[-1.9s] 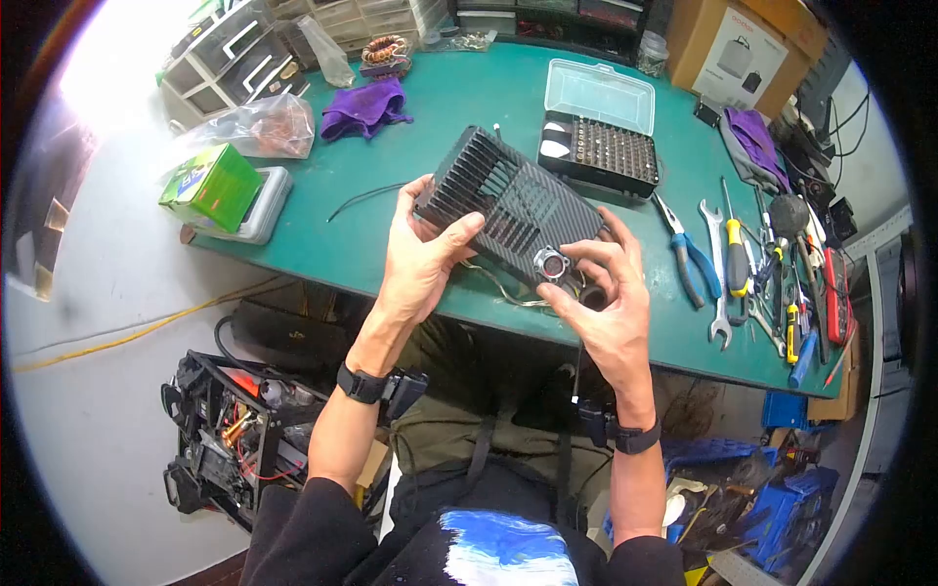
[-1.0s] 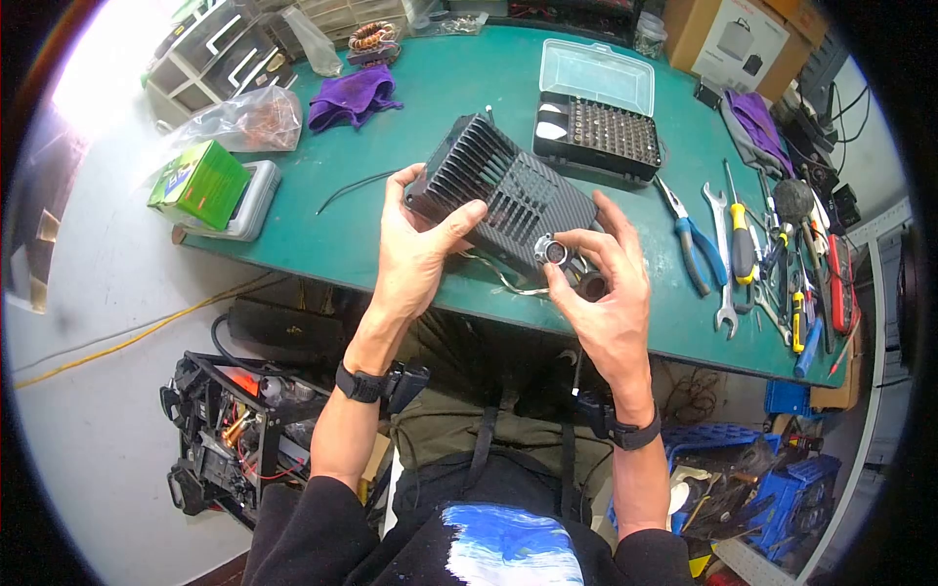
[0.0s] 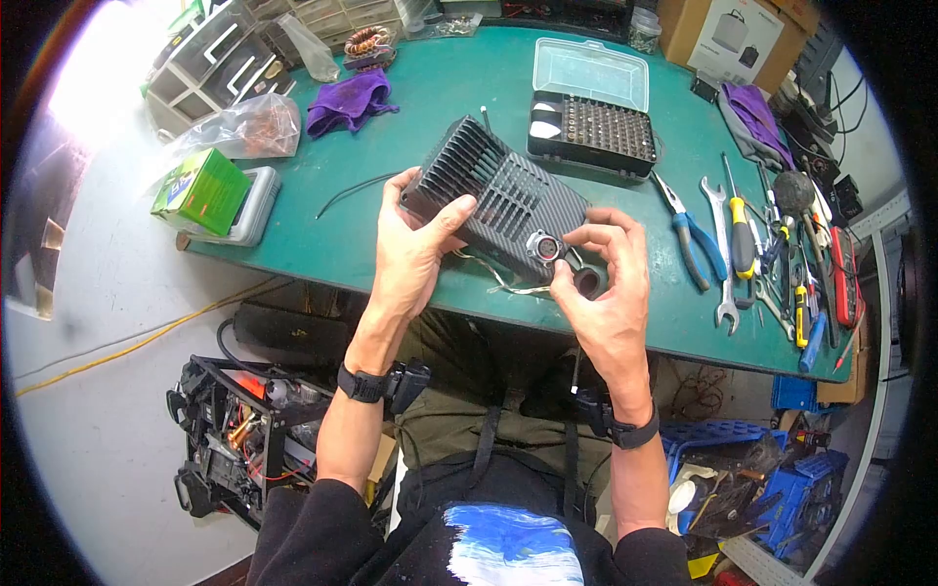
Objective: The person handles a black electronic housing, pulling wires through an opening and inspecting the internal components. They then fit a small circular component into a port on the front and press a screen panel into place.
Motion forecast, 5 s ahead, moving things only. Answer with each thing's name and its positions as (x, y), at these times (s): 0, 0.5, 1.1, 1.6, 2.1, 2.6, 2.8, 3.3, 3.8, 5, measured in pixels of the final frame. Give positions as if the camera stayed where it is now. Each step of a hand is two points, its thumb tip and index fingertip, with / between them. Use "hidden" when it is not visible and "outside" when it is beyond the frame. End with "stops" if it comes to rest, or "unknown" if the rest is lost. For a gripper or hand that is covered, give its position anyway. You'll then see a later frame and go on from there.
right hand: (567, 265)/(579, 238) (570, 268)/(583, 241) (565, 275)/(580, 245) (587, 243)/(602, 257) (581, 248)/(594, 244) (581, 251)/(593, 240) (581, 250)/(593, 240) (580, 251)/(592, 240) (580, 251)/(592, 239) (577, 272)/(590, 253)

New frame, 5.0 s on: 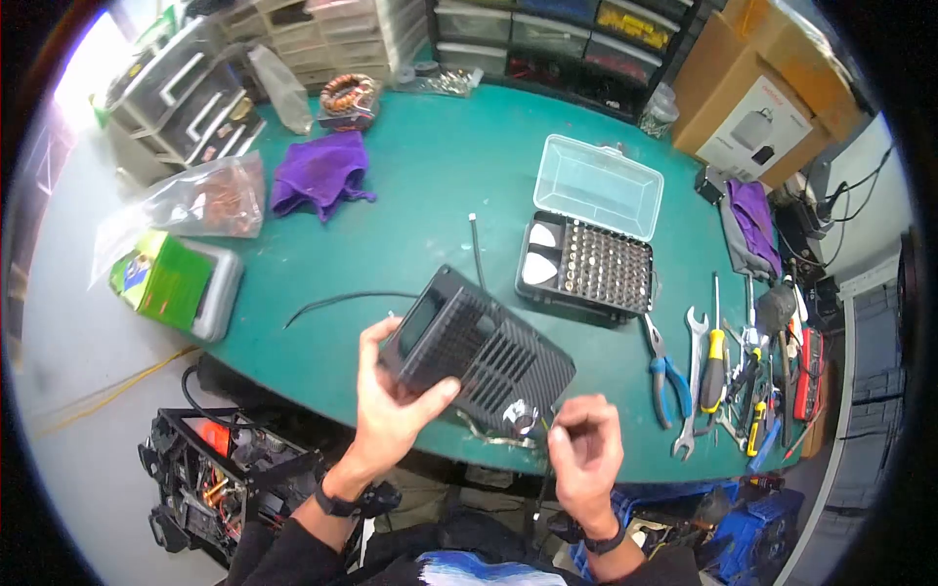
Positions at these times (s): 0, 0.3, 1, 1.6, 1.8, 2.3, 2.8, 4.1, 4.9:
black vented electronic housing with round connector and wires: (481, 356) (483, 353) (482, 359) (480, 356) (478, 354) (479, 357) (481, 362) (542, 189) (569, 196)
left hand: (457, 386)/(407, 321) (454, 390)/(402, 323) (460, 383)/(415, 318) (453, 385)/(408, 326) (448, 382)/(407, 323) (448, 376)/(410, 325) (440, 377)/(408, 329) (485, 132)/(482, 119) (517, 189)/(475, 125)
right hand: (551, 433)/(567, 420) (546, 434)/(565, 420) (561, 429)/(576, 420) (640, 428)/(652, 417) (649, 421)/(658, 414) (647, 420)/(655, 415) (630, 443)/(638, 423) (612, 209)/(605, 161) (621, 203)/(612, 155)

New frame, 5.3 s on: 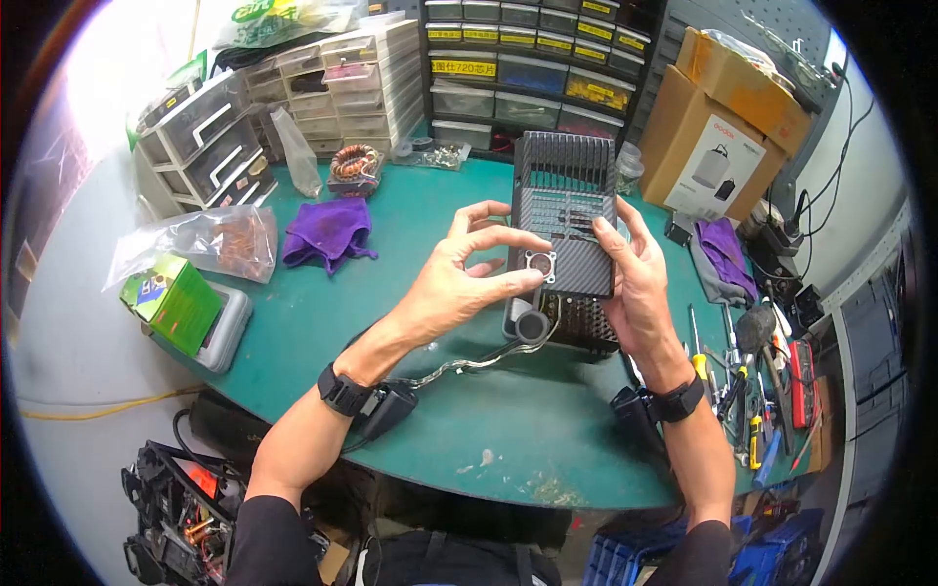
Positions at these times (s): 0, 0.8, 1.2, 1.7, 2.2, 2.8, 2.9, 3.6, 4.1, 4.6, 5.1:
left hand: (532, 283)/(534, 243) (530, 268)/(543, 253) (522, 269)/(529, 247) (517, 276)/(509, 249) (512, 279)/(498, 252) (504, 279)/(497, 245) (503, 275)/(500, 240) (507, 264)/(494, 227) stops

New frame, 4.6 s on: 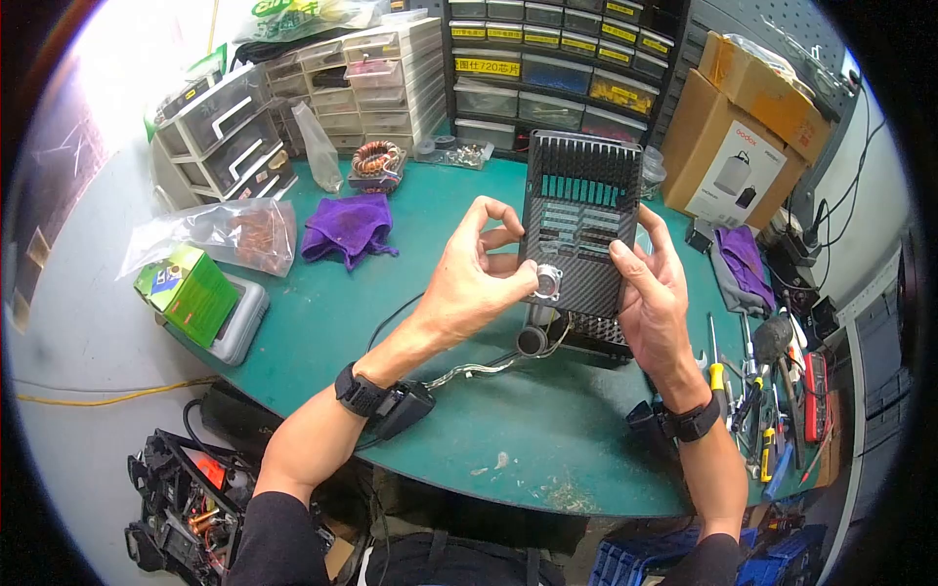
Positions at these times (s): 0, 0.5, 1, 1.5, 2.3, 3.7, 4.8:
left hand: (533, 269)/(515, 227) (533, 268)/(515, 227) (537, 269)/(516, 227) (536, 270)/(517, 227) (533, 258)/(514, 222) (536, 248)/(515, 224) (533, 244)/(514, 226)
right hand: (621, 242)/(624, 203) (622, 241)/(621, 204) (626, 241)/(625, 200) (625, 245)/(626, 201) (615, 244)/(616, 208) (615, 242)/(611, 215) (613, 243)/(608, 219)

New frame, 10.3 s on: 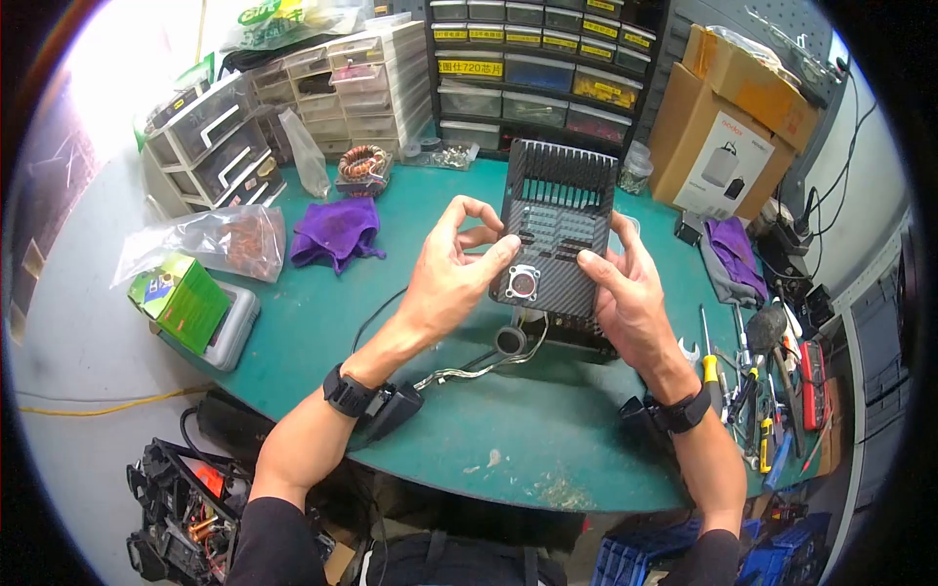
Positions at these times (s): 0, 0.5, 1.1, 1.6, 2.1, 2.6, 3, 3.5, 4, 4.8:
black vented electronic housing with round connector and wires: (554, 229) (555, 228) (553, 231) (543, 238) (520, 244) (515, 248) (501, 250) (483, 262) (466, 255) (453, 260)
left hand: (513, 244)/(495, 224) (512, 245)/(494, 225) (510, 245)/(496, 227) (484, 215)/(468, 193) (479, 217)/(463, 199) (510, 264)/(502, 229) (489, 242)/(487, 219) (487, 235)/(476, 210) (447, 229)/(456, 210) (451, 212)/(450, 197)
right hand: (588, 249)/(589, 213) (588, 251)/(590, 211) (585, 251)/(588, 213) (579, 247)/(578, 213) (538, 239)/(543, 216) (530, 222)/(536, 220) (600, 256)/(598, 242) (773, 234)/(772, 226) (820, 127)/(835, 135) (826, 107)/(841, 120)

